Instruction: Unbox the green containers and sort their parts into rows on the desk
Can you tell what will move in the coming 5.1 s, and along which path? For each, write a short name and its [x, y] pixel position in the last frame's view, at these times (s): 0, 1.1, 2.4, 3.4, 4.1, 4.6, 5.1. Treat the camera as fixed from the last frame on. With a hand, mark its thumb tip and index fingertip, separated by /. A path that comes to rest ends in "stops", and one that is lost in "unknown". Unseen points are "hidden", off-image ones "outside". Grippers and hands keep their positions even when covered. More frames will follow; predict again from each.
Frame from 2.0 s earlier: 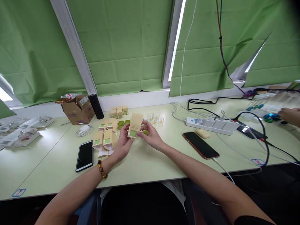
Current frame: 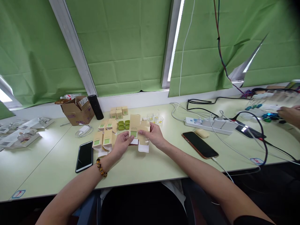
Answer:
small yellow carton with green label: [139, 131] [135, 137] [137, 108] hidden [149, 108] stops
green container shell: [145, 134] [145, 134] [145, 134] [145, 134] [145, 134] [136, 133] [133, 133]
clear plastic cover: hidden hidden [145, 138] [145, 138] [146, 138] [138, 138] [136, 135]
left hand: [135, 136]/[136, 135] [124, 134]/[126, 136] [128, 127]/[128, 126] [133, 134]/[134, 133] [133, 135]/[134, 132] [132, 133]/[133, 129] [132, 131]/[133, 130]
right hand: [137, 132]/[140, 127] [144, 127]/[144, 124] [143, 115]/[144, 114] unknown

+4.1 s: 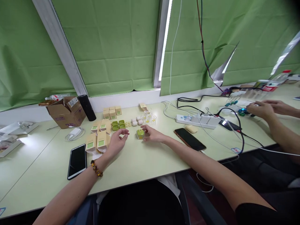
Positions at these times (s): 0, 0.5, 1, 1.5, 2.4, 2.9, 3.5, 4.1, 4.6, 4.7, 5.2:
green container shell: [140, 133] [132, 133] [130, 133] [130, 135] [131, 135] [130, 134] [126, 135] stops
clear plastic cover: [141, 137] [133, 137] [131, 135] [134, 135] [136, 135] [132, 137] [132, 138] [136, 131] [141, 125] [143, 123] [154, 116]
white inner jar: hidden hidden hidden hidden [135, 134] [132, 136] [129, 137] stops
small gold ring: hidden [132, 130] [128, 132] [126, 134] [126, 134] hidden hidden hidden hidden hidden hidden
left hand: [128, 134]/[129, 132] [127, 133]/[127, 129] [127, 131]/[128, 130] [133, 138]/[128, 129] [133, 140]/[131, 129] [127, 133]/[127, 132] [125, 130]/[121, 134] [122, 129]/[120, 133] stops
right hand: [144, 138]/[141, 128] [131, 140]/[131, 133] [132, 136]/[133, 129] [132, 138]/[133, 131] [132, 140]/[135, 130] [134, 135]/[132, 130] [130, 142]/[130, 130] [134, 133]/[136, 129] [145, 120]/[146, 123] [148, 119]/[149, 122] [153, 114]/[152, 115]

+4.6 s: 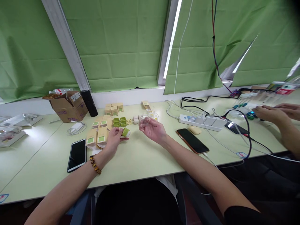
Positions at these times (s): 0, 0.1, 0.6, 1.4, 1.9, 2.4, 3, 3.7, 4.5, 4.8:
green container shell: [125, 133] [125, 132] [125, 132] [126, 132] [125, 132] [121, 129] [126, 127] [129, 128] stops
clear plastic cover: [142, 123] [144, 121] [156, 114] [157, 124] stops
white inner jar: [128, 134] [128, 134] [128, 134] [128, 134] [128, 133] [124, 128] [130, 128] [128, 132] stops
left hand: [123, 127]/[122, 131] [123, 127]/[122, 131] [123, 127]/[122, 131] [124, 127]/[122, 131] [123, 127]/[121, 130] [122, 128]/[121, 126] [123, 127]/[122, 130] [129, 135]/[127, 128] [126, 133]/[129, 126] [128, 134]/[131, 126]
right hand: [147, 119]/[148, 122] [149, 118]/[151, 121] [155, 112]/[155, 114] [162, 124]/[159, 124] [162, 111]/[159, 111] [127, 132]/[128, 126] [126, 133]/[128, 127] [133, 133]/[129, 127] [131, 131]/[127, 125] [131, 131]/[126, 127]

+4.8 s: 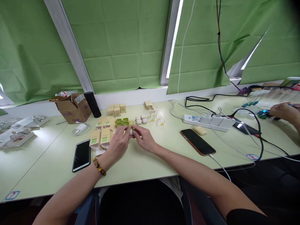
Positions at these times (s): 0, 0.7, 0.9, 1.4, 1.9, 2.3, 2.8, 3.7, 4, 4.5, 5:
green container shell: [133, 129] [132, 129] [132, 129] [132, 129] [132, 128] [131, 133] [130, 141] stops
white inner jar: [131, 132] [132, 132] [132, 132] [128, 129] [124, 127] [121, 123] [121, 124] [135, 125] [144, 116] [146, 124] [146, 125]
left hand: [130, 135]/[133, 126] [129, 135]/[133, 131] [129, 135]/[133, 131] [128, 132]/[129, 126] [124, 127]/[124, 124] [119, 123]/[121, 120] [120, 124]/[123, 120] [131, 133]/[126, 123] [128, 134]/[129, 128] [130, 137]/[131, 132] [130, 137]/[131, 132]
right hand: [134, 131]/[128, 128] [131, 132]/[127, 127] [133, 132]/[128, 128] [131, 135]/[128, 125] [132, 132]/[132, 124] [134, 139]/[129, 130] [137, 146]/[129, 140] [135, 130]/[135, 123] [143, 119]/[147, 114] [150, 126]/[145, 123] [150, 128]/[146, 121]

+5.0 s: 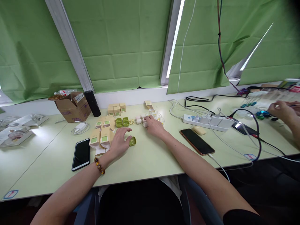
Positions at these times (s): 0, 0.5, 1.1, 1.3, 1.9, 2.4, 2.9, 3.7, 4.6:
green container shell: [132, 141] [132, 141] [131, 136] [133, 131] [136, 126] [132, 129] [132, 130] [131, 127] [131, 130]
small gold ring: hidden hidden hidden hidden [135, 128] [129, 130] [128, 131] [128, 129] hidden
left hand: [130, 137]/[131, 132] [128, 140]/[132, 133] [125, 131]/[124, 127] [124, 127]/[121, 127] [128, 130]/[127, 129] [128, 131]/[128, 129] [127, 131]/[129, 131] [128, 132]/[128, 126] [129, 132]/[130, 126]
right hand: [150, 127]/[145, 120] [144, 124]/[142, 122] [132, 142]/[129, 134] [132, 136]/[130, 125] [139, 125]/[133, 122] [135, 128]/[132, 123] [133, 132]/[130, 126] [132, 132]/[132, 123] [135, 135]/[130, 130]

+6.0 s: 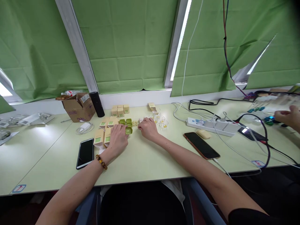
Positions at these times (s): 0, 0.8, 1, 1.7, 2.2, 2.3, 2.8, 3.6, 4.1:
green container shell: [128, 131] [123, 121] [124, 122] [129, 128] [131, 132] stops
left hand: [126, 134]/[128, 127] [121, 123]/[124, 122] [122, 123]/[125, 122] [128, 131]/[128, 133] [129, 135]/[130, 136] [128, 134]/[130, 136] [126, 140]/[130, 142] [130, 139]/[131, 140] [119, 124]/[121, 126]
right hand: [142, 127]/[140, 130] [142, 130]/[140, 131] [138, 142]/[138, 143] [136, 146]/[137, 147] [136, 146]/[136, 147] [136, 146]/[135, 146] [136, 147]/[135, 146] [136, 146]/[135, 146] [137, 144]/[136, 144]

